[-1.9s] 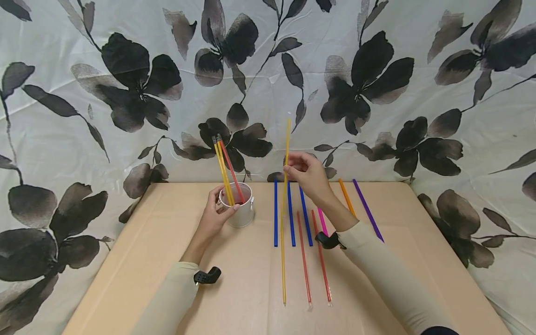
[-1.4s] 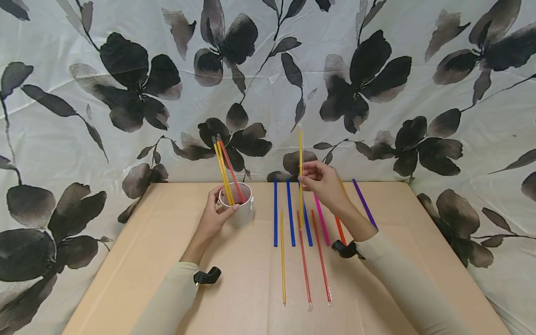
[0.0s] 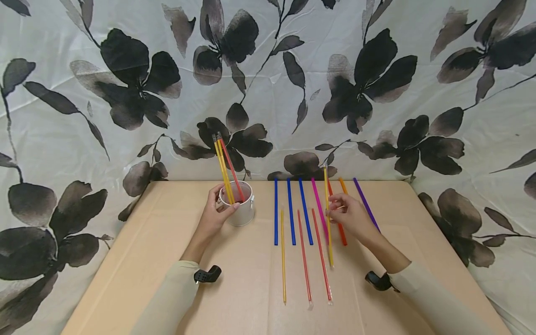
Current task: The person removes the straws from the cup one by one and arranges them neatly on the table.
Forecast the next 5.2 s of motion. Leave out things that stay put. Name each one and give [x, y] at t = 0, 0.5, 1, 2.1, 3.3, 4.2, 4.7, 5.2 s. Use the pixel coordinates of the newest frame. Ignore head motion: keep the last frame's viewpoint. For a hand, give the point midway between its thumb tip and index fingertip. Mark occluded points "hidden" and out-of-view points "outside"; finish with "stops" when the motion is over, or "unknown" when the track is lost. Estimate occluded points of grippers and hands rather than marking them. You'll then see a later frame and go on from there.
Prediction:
yellow wrapped straw: [328, 218] [333, 228] [336, 238] [338, 257] [327, 255] stops
right hand: [327, 208] [331, 218] [333, 225] [334, 241] [328, 226] [296, 209] [271, 197] [243, 187]

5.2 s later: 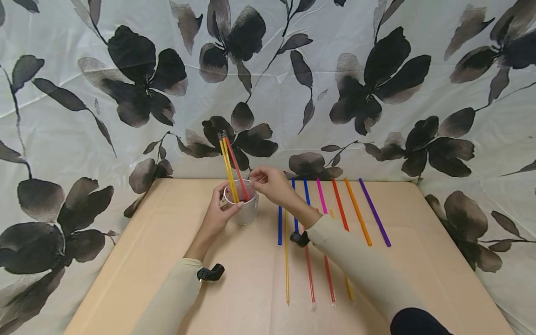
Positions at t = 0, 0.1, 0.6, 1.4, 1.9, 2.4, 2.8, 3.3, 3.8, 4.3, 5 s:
yellow wrapped straw: [231, 169] [231, 169] [231, 169] [231, 169] [231, 174] [232, 170] [230, 170] [228, 171] [234, 170] [237, 167] [251, 149]
right hand: [249, 181] [246, 180] [234, 179] [223, 182] [227, 185] [230, 183] [230, 181] [230, 182] [232, 180] [234, 177] [246, 158]

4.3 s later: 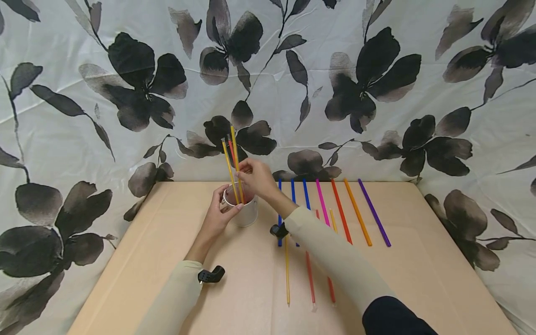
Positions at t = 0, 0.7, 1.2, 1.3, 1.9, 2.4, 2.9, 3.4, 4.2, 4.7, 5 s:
yellow wrapped straw: [237, 165] [251, 147] [265, 148] [269, 148] [298, 167] [324, 185] [346, 209] [357, 234] [361, 258] stops
right hand: [234, 172] [246, 152] [260, 151] [266, 152] [294, 167] [321, 185] [345, 205] [354, 228] [359, 250] stops

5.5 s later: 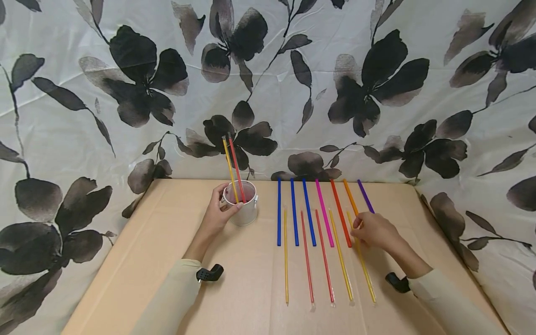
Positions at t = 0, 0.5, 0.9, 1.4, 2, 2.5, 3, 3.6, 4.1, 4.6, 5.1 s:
red wrapped straw: [237, 169] [237, 169] [237, 169] [237, 169] [237, 169] [237, 169] [237, 169] [230, 173] [236, 170] [249, 160] [259, 152]
right hand: [353, 235] [337, 211] [319, 197] [290, 193] [261, 182] [246, 177] [237, 176] [232, 178] [235, 177] [245, 163] [256, 149]

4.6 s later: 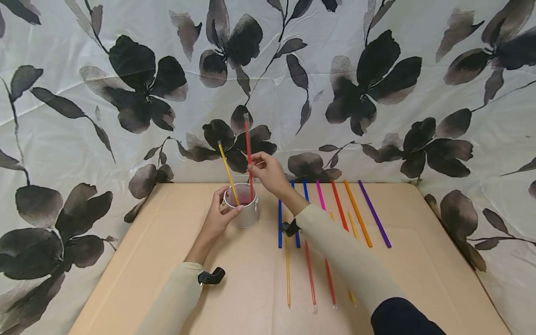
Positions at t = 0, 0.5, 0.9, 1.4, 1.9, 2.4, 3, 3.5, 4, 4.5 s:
red wrapped straw: [250, 160] [259, 152] [270, 148] [284, 163] [301, 174] [312, 185] [321, 190] [324, 187] [362, 155] [370, 179]
right hand: [246, 163] [257, 148] [268, 144] [283, 153] [300, 164] [311, 174] [322, 174] [331, 177] [347, 170] [366, 190]

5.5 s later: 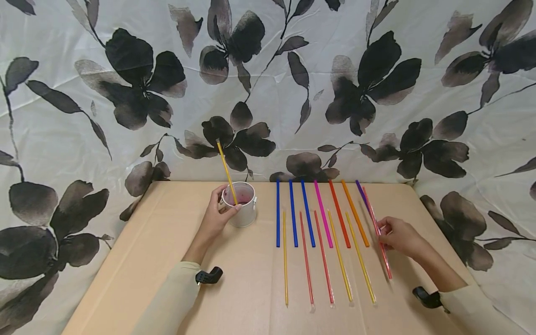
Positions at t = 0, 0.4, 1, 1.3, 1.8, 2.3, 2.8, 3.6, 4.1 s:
red wrapped straw: [378, 234] [377, 245] [377, 253] [378, 254] [379, 251] [377, 246] stops
right hand: [378, 236] [377, 247] [379, 255] [379, 255] [380, 251] [352, 222] [312, 199] [260, 180] [240, 178]

